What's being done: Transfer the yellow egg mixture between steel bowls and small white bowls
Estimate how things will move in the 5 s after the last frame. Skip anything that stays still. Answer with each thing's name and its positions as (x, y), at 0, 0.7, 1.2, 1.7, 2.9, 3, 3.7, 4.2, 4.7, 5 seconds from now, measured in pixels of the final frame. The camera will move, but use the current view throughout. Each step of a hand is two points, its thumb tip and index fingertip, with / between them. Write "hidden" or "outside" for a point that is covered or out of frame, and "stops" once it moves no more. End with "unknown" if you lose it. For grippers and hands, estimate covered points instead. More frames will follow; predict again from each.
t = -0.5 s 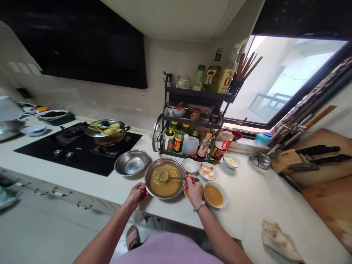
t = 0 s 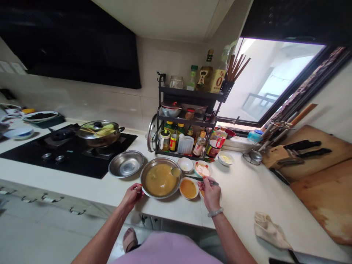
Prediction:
steel ladle with dark handle: (190, 176) (214, 172) (174, 176) (166, 174) (206, 169) (204, 168) (173, 179) (187, 172) (195, 167) (189, 165)
right hand: (204, 176)/(203, 178) (220, 182)/(216, 179) (182, 182)/(177, 179) (176, 173)/(176, 174) (210, 178)/(208, 175) (206, 180)/(203, 176) (184, 179)/(184, 181) (199, 173)/(200, 176) (201, 170)/(202, 171) (194, 176)/(192, 173)

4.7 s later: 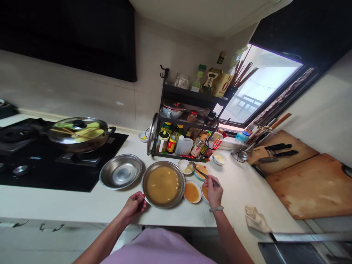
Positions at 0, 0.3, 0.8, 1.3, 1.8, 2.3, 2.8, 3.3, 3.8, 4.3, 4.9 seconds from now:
steel ladle with dark handle: (201, 173) (198, 172) (173, 192) (187, 184) (200, 173) (180, 178) (177, 185) (186, 181) (199, 172) (187, 176) (180, 188)
right hand: (209, 176)/(208, 176) (204, 185)/(202, 181) (184, 193)/(182, 193) (199, 184)/(199, 185) (210, 174)/(210, 174) (188, 186)/(183, 184) (189, 183)/(187, 184) (199, 180)/(198, 181) (209, 173)/(210, 174) (195, 185)/(191, 181) (193, 187)/(192, 188)

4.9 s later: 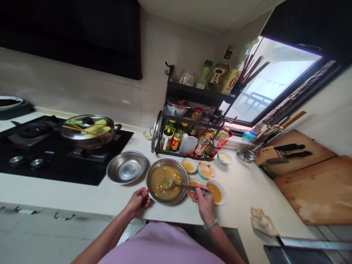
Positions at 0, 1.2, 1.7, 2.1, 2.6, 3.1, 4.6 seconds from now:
steel ladle with dark handle: (183, 186) (197, 171) (173, 190) (181, 184) (201, 173) (193, 174) (203, 171)
right hand: (197, 185)/(196, 186) (203, 182)/(200, 178) (183, 191)/(180, 190) (194, 184)/(192, 185) (213, 173)/(213, 174) (199, 184)/(196, 181) (214, 173)/(214, 173)

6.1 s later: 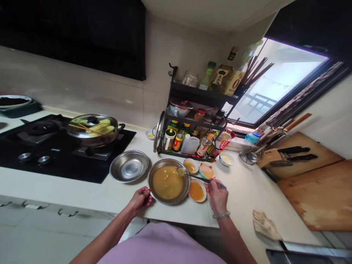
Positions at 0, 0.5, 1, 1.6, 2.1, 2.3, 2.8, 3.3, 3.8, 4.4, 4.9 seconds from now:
steel ladle with dark handle: (197, 177) (202, 171) (179, 190) (190, 183) (206, 173) (205, 171) (184, 185) (186, 187) (201, 177) (201, 170) (179, 191)
right hand: (210, 178)/(211, 179) (207, 178)/(205, 176) (188, 194)/(185, 192) (203, 183)/(202, 184) (217, 174)/(218, 175) (213, 174)/(212, 174) (193, 192)/(190, 190) (199, 187)/(198, 187) (214, 178)/(214, 179) (205, 182)/(203, 179) (189, 193)/(186, 192)

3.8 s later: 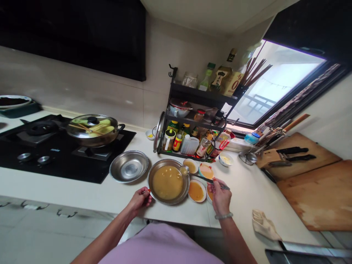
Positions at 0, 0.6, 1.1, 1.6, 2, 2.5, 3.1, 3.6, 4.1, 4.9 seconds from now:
steel ladle with dark handle: (200, 177) (201, 170) (179, 191) (190, 183) (204, 173) (200, 170) (182, 191) (191, 185) (205, 174) (174, 189)
right hand: (213, 178)/(214, 179) (204, 182)/(202, 179) (188, 193)/(186, 192) (202, 183)/(201, 184) (217, 174)/(217, 176) (204, 181)/(203, 178) (195, 189)/(193, 189) (204, 183)/(204, 185) (218, 175)/(219, 177) (181, 195)/(177, 194)

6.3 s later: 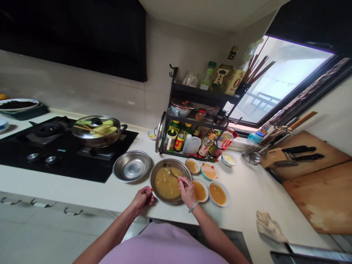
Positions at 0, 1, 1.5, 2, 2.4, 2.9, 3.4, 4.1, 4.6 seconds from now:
steel ladle with dark handle: (174, 175) (196, 175) (202, 170) (179, 185) (185, 183) (199, 175) (194, 180) (185, 188) (210, 178)
right hand: (181, 180)/(178, 179) (210, 177)/(210, 177) (206, 177)/(204, 175) (188, 188)/(186, 187) (196, 183)/(195, 183) (212, 177)/(213, 178) unknown

